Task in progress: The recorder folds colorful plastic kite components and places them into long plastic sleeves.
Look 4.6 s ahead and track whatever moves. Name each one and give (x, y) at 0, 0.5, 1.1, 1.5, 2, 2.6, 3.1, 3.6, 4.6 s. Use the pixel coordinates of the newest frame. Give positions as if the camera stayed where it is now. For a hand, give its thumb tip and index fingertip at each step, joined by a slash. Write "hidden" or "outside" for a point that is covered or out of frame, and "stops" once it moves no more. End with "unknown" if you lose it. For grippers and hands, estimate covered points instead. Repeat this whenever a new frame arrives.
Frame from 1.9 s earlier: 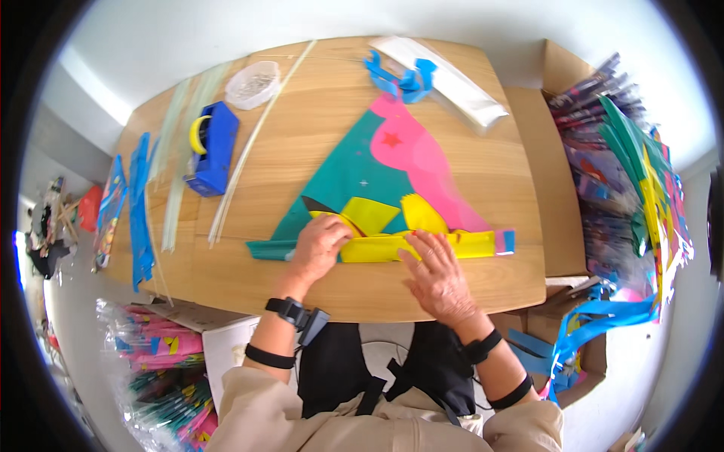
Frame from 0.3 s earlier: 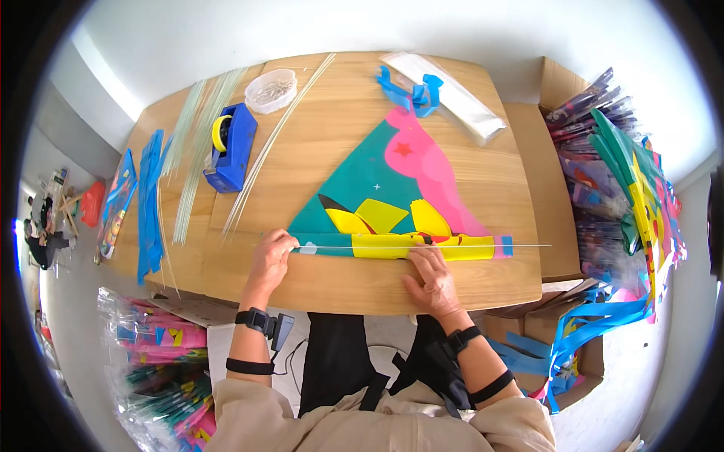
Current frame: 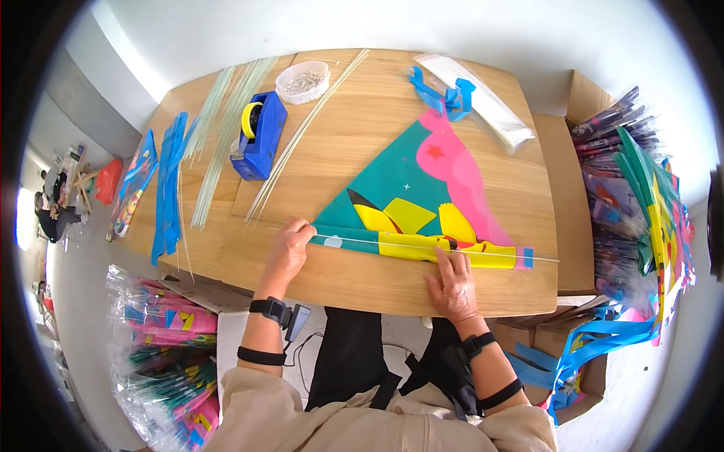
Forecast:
thin white kite rod: (413, 246) (408, 246) (399, 246) (401, 245) (400, 244) (407, 247) (421, 247) (418, 246) (417, 269)
left hand: (301, 238)/(311, 233) (314, 245)/(314, 235) (232, 156)/(232, 156) (240, 152)/(237, 151) (234, 168)/(232, 170) (328, 193)/(324, 195) (413, 244)/(411, 243) (402, 244)/(390, 232) (347, 204)/(330, 187)
right hand: (431, 276)/(439, 248) (430, 274)/(436, 251) (431, 274)/(436, 251) (435, 274)/(438, 251) (435, 273)/(439, 251) (431, 272)/(435, 251) (432, 274)/(435, 251) (426, 271)/(429, 250) (431, 289)/(434, 286)

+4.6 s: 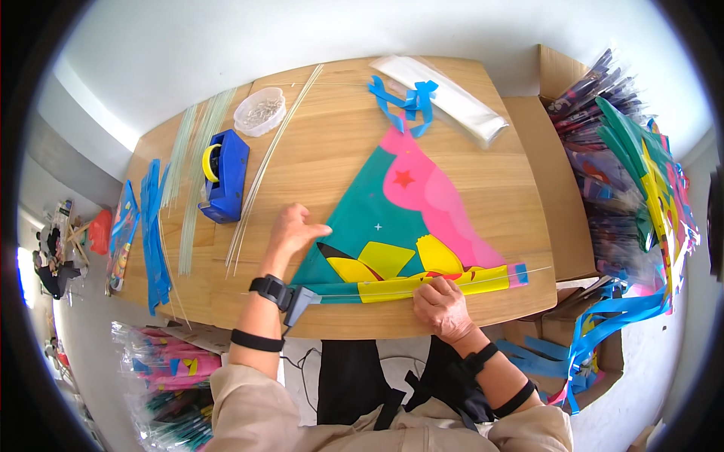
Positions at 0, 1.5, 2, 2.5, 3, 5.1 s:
teal, pink and yellow kite with blue tails: (398, 235) (418, 259) (406, 262) (406, 258) (411, 235) (422, 248)
thin white kite rod: (402, 289) (411, 291) (402, 290) (407, 287) (488, 274) (442, 267)
left hand: (321, 232)/(302, 217) (327, 269)/(352, 257) (300, 276)/(307, 269) (284, 282)/(283, 280) (476, 241)/(462, 232) unknown
right hand: (419, 307)/(421, 304) (414, 305)/(416, 287) (409, 302)/(429, 250) (428, 291)/(442, 245) (426, 291)/(439, 247) (404, 281)/(425, 239)

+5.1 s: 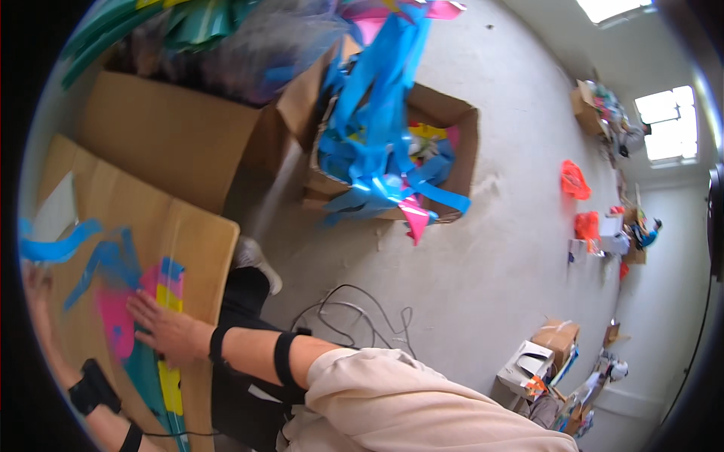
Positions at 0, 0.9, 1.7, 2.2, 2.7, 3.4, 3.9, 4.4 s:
teal, pink and yellow kite with blue tails: (145, 339) (135, 339) (148, 348) (145, 355) (155, 344) (152, 350) (156, 344) (155, 337)
thin white kite rod: (171, 316) (184, 278) (174, 371) (181, 285) (176, 366) (184, 282) (181, 284) (177, 359)
right hand: (169, 367)/(137, 333) (173, 350)/(145, 321) (172, 352)/(151, 330) (175, 352)/(156, 333) (178, 358)/(147, 325) (181, 356)/(150, 325) (179, 357)/(146, 324) (177, 339)/(144, 307)

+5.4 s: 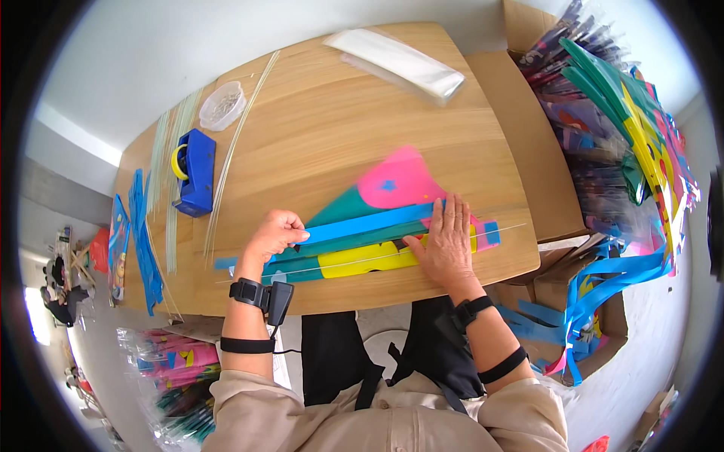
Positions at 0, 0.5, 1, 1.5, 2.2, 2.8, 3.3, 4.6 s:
teal, pink and yellow kite with blue tails: (373, 228) (361, 231) (367, 236) (369, 232) (387, 230) (374, 227) (377, 226) (366, 210)
thin white kite rod: (368, 259) (346, 261) (391, 259) (406, 253) (408, 266) (373, 257) (375, 255) hidden
left hand: (308, 234)/(301, 234) (315, 237)/(308, 236) (315, 230)/(315, 228) (335, 216)/(334, 217) (347, 195)/(342, 205) (325, 233)/(324, 228) (335, 284)/(328, 247) (320, 226)/(312, 221)
right hand: (409, 237)/(442, 200) (356, 265)/(353, 223) (330, 277)/(328, 234) (337, 268)/(335, 231) (334, 266)/(340, 229) (423, 250)/(451, 203) (458, 253)/(464, 207) (443, 196)/(441, 175)

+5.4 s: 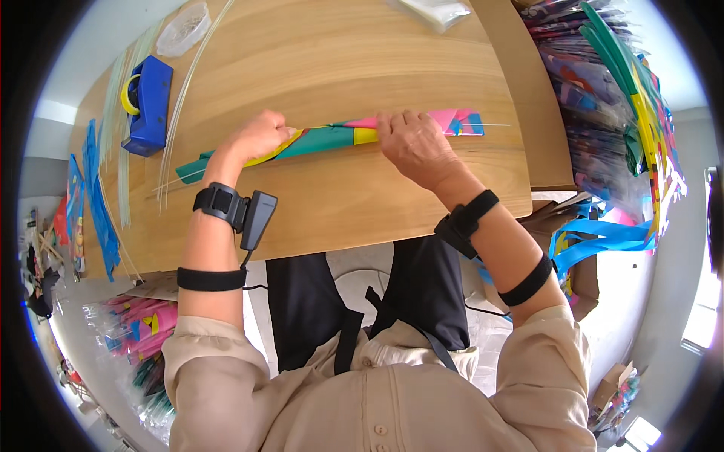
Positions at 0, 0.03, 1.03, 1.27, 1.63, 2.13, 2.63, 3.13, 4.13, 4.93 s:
teal, pink and yellow kite with blue tails: (339, 138) (339, 137) (293, 132) (290, 158) (286, 159) (283, 156) (236, 200) (242, 234) (290, 254) (309, 241)
long clear plastic sleeve: hidden hidden hidden hidden outside (453, 7) (477, 114) (469, 117) (480, 107) (385, 142)
left hand: (288, 138)/(278, 138) (287, 130)/(277, 130) (273, 219)/(270, 220) (265, 245)/(260, 248) (257, 248)/(257, 253) (261, 243)/(256, 245) (225, 292)/(220, 290) (230, 323)/(227, 320) (220, 335)/(209, 331) (269, 333)/(265, 324)
right hand: (395, 138)/(395, 131) (396, 136)/(397, 131) (395, 86)/(398, 93) (446, 34)/(458, 43) (446, 32)/(450, 28) (472, 33)/(462, 35) (492, 165)/(500, 164) (469, 157)/(482, 147) (409, 171)/(414, 159) (284, 320)/(282, 308)

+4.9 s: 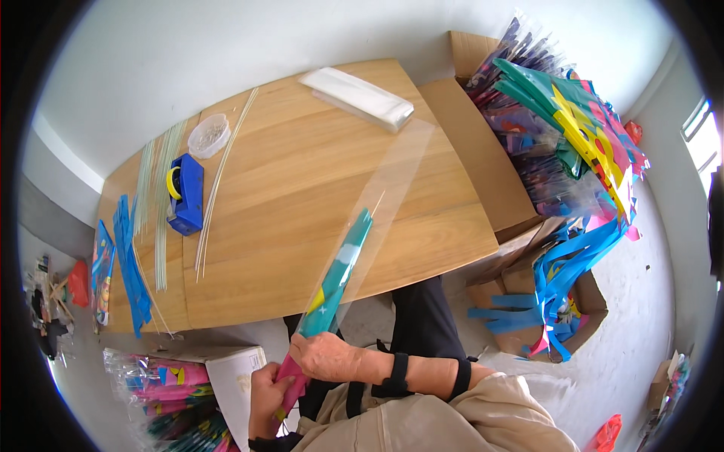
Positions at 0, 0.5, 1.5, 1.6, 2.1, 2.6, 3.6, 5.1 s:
teal, pink and yellow kite with blue tails: (324, 303) (254, 219) (286, 240) (286, 243) (288, 241) (289, 205) (302, 188) (295, 200)
long clear plastic sleeve: (371, 220) (258, 168) (284, 181) (284, 183) (282, 188) (289, 200) (305, 195) (297, 207)
left hand: (292, 379)/(289, 371) (267, 313)/(251, 300) (290, 291)/(275, 278) (293, 313)/(277, 298) (319, 379)/(303, 359) (315, 318)/(292, 301) (322, 295)/(327, 309) (303, 317)/(320, 291)
right hand: (305, 363)/(304, 353) (283, 325)/(281, 315) (295, 282)/(297, 277) (294, 281)/(294, 276) (295, 278)/(296, 274) (311, 303)/(311, 297) (331, 306)/(331, 299) (362, 301)/(344, 287)

